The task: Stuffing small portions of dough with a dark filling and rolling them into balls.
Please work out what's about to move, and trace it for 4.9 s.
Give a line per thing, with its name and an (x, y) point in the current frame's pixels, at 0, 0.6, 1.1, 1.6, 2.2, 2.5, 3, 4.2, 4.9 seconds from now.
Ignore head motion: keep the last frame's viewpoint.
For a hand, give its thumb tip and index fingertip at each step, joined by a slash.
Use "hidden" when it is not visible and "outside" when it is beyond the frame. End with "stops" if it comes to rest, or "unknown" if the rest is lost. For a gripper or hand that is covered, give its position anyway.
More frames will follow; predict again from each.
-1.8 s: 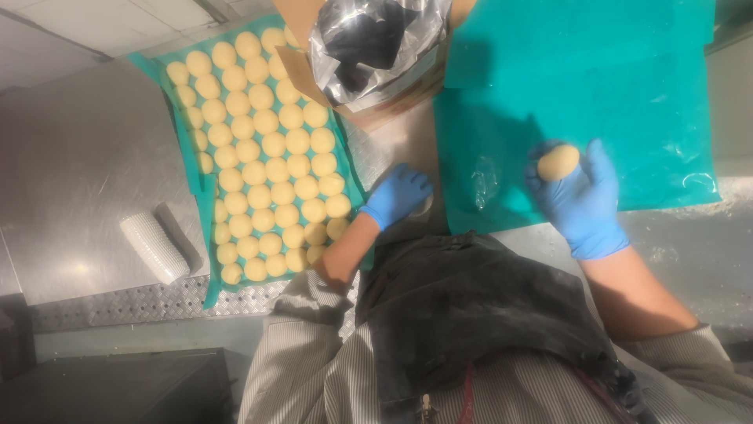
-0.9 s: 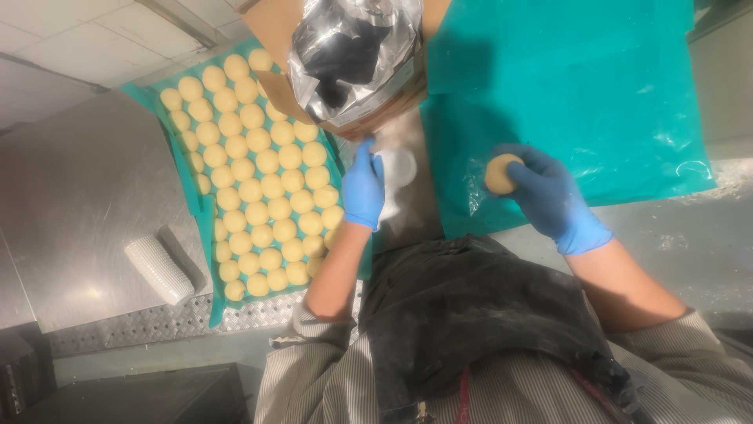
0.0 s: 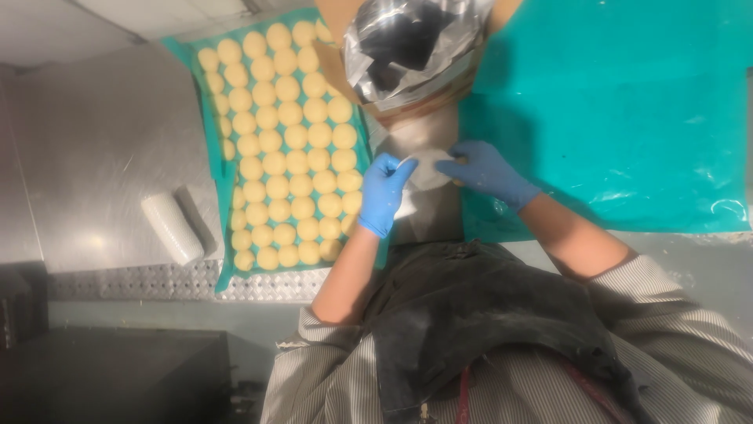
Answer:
yellow dough ball: hidden hidden (524, 165) (541, 173) (506, 207) (514, 213) (501, 208) stops
white fluted paper liner: (428, 168) (440, 145) (487, 159) (541, 174) (508, 209) (515, 215) (501, 211) stops
yellow dough portion: (351, 225) (351, 225) (351, 225) (351, 225) (346, 239) (344, 245) (341, 256) (354, 220) (443, 155)
left hand: (415, 162)/(402, 173) (450, 147)/(410, 115) (505, 162)/(518, 139) (526, 154)/(533, 151) (398, 173)/(391, 160) (361, 203)/(356, 192) (342, 244)/(311, 228) (365, 225)/(353, 221) (440, 192)/(423, 146)
right hand: (443, 165)/(447, 165) (455, 142)/(473, 147) (520, 176)/(521, 143) (541, 179)/(549, 151) (511, 203)/(519, 191) (518, 197)/(520, 188) (392, 173)/(395, 165) (507, 180)/(504, 174) (451, 166)/(459, 142)

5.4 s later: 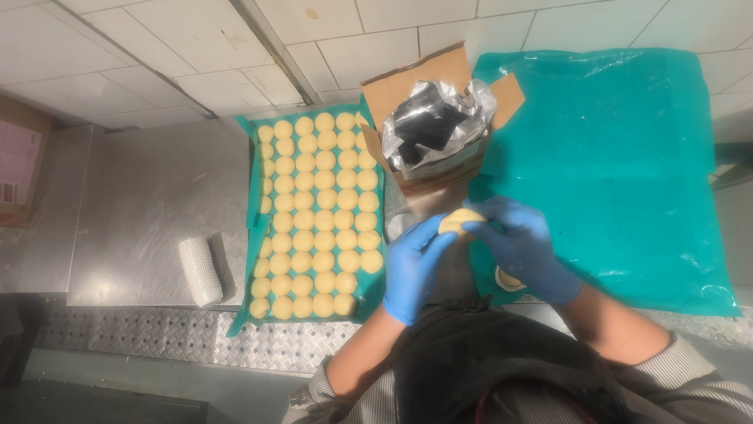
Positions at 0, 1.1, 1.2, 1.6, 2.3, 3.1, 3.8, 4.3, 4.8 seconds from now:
yellow dough portion: (461, 221) (436, 246) (440, 245) (477, 233) (500, 230) (489, 234) (487, 236) (485, 243) (470, 246)
left hand: (459, 235)/(454, 215) (437, 246)/(435, 230) (441, 247)/(436, 227) (475, 238)/(469, 216) (490, 237)/(487, 224) (475, 238)/(474, 228) (474, 242)/(469, 229) (477, 243)/(476, 238) (463, 248)/(459, 243)
right hand: (461, 227)/(467, 214) (449, 251)/(449, 228) (452, 241)/(456, 230) (473, 233)/(475, 219) (481, 244)/(491, 210) (479, 245)/(486, 221) (482, 240)/(486, 227) (479, 256)/(481, 228) (465, 254)/(469, 228)

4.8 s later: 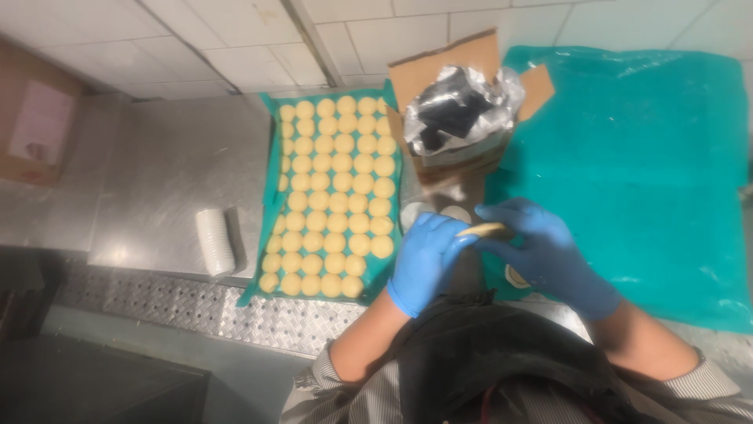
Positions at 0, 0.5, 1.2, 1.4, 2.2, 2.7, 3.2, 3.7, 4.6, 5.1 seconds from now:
yellow dough portion: (482, 231) (458, 239) (432, 241) (456, 243) (496, 228) (434, 223) (425, 238) (426, 238) (455, 147) (456, 140)
left hand: (474, 237)/(470, 232) (440, 245)/(446, 237) (407, 259)/(407, 243) (439, 249)/(442, 235) (491, 228)/(488, 222) (424, 217)/(430, 199) (398, 219)/(417, 214) (386, 227)/(418, 217) (418, 134)/(451, 117) (419, 134)/(447, 114)
right hand: (475, 243)/(482, 217) (464, 248)/(453, 226) (447, 237)/(437, 226) (458, 250)/(451, 232) (502, 228)/(503, 220) (448, 180)/(446, 164) (468, 115)/(444, 117) (457, 154)/(456, 122) (471, 128)/(460, 122) (464, 129)/(438, 127)

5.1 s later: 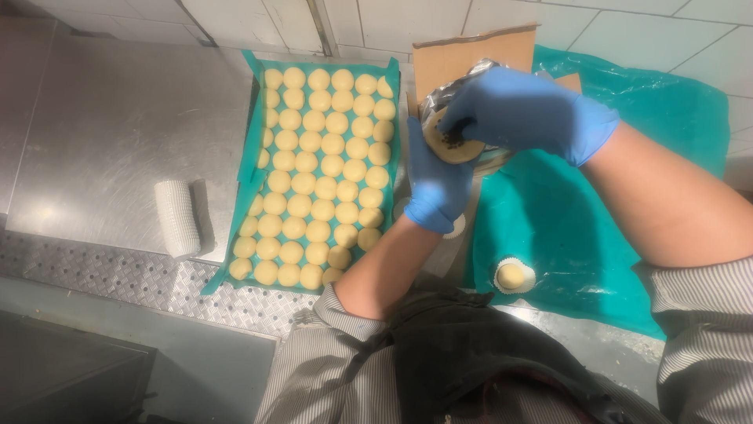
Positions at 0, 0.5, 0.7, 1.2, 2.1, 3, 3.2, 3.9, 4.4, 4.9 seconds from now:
yellow dough portion: (454, 138) (443, 149) (443, 182) (507, 234) (550, 253) (571, 270) (577, 280) (544, 266) (580, 299) (624, 274)
portion of dark filling: (453, 134) (442, 147) (443, 179) (506, 233) (551, 259) (572, 276) (577, 285) (545, 271) (578, 307) (621, 279)
left hand: (415, 125)/(448, 107) (464, 160)/(438, 130) (450, 176)/(456, 166) (514, 229)/(534, 217) (560, 248)/(574, 247) (549, 258)/(550, 266) (583, 278)/(582, 278) (578, 260)/(572, 242) (587, 296)/(600, 292) (643, 261)/(652, 251)
right hand: (474, 131)/(444, 124) (473, 104)/(465, 105) (457, 137)/(447, 131) (554, 239)/(530, 237) (578, 265)/(568, 249) (623, 280)/(610, 266) (608, 290)/(594, 268) (560, 258)/(563, 262) (600, 304)/(596, 284) (638, 271)/(638, 263)

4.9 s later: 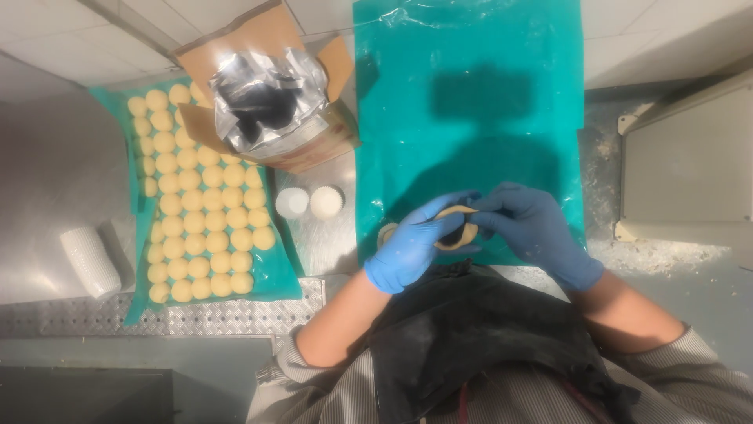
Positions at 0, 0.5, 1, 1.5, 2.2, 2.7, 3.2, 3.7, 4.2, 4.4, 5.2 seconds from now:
yellow dough portion: (455, 227) (467, 246) (461, 243) (468, 219) (468, 213) (474, 226) (478, 240) (485, 244) (482, 255) (485, 226) (469, 228)
portion of dark filling: (453, 233) (464, 245) (466, 231) (468, 217) (470, 206) hidden hidden hidden hidden hidden hidden
left hand: (461, 213)/(475, 198) (473, 249)/(489, 240) (465, 244)/(477, 228) (468, 211)/(482, 193) (473, 206)/(483, 176) (476, 212)/(494, 184) (477, 228)/(499, 210) (490, 233)/(491, 220) (485, 196)/(500, 222) (461, 193)/(499, 163) (425, 167)/(503, 162)
right hand: (473, 220)/(473, 211) (484, 244)/(485, 231) (475, 249)/(483, 237) (479, 219)/(489, 221) (478, 214)/(486, 210) (485, 230)/(488, 214) (484, 248)/(479, 214) (479, 253)/(486, 227) (484, 255)/(489, 242) (496, 218)/(498, 213) (479, 250)/(483, 225)

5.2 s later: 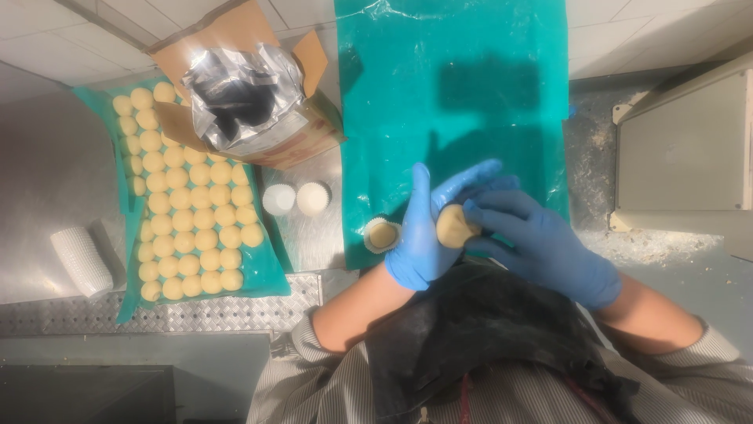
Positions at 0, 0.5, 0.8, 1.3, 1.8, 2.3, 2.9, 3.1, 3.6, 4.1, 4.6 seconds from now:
yellow dough portion: (458, 226) (451, 216) (453, 215) (447, 217) (446, 220) (448, 223) (507, 212) (471, 217) (436, 236) (567, 194) (554, 206)
left hand: (414, 165)/(491, 160) (456, 196)/(477, 183) (416, 170)/(468, 158) (416, 181)/(464, 158) (407, 185)/(457, 157) (405, 193)/(457, 157) (370, 177)/(370, 172) (399, 216)/(407, 189) (403, 184)/(470, 185) (332, 212)/(332, 208) (330, 210)/(323, 212)
right hand: (468, 248)/(471, 223) (469, 228)/(470, 212) (471, 218)/(469, 214) (461, 229)/(460, 225) (465, 225)/(462, 215) (466, 229)/(463, 218) (513, 207)/(513, 203) (487, 222)/(490, 210) (462, 247)/(450, 232) (598, 160)/(556, 172) (576, 172)/(552, 190)

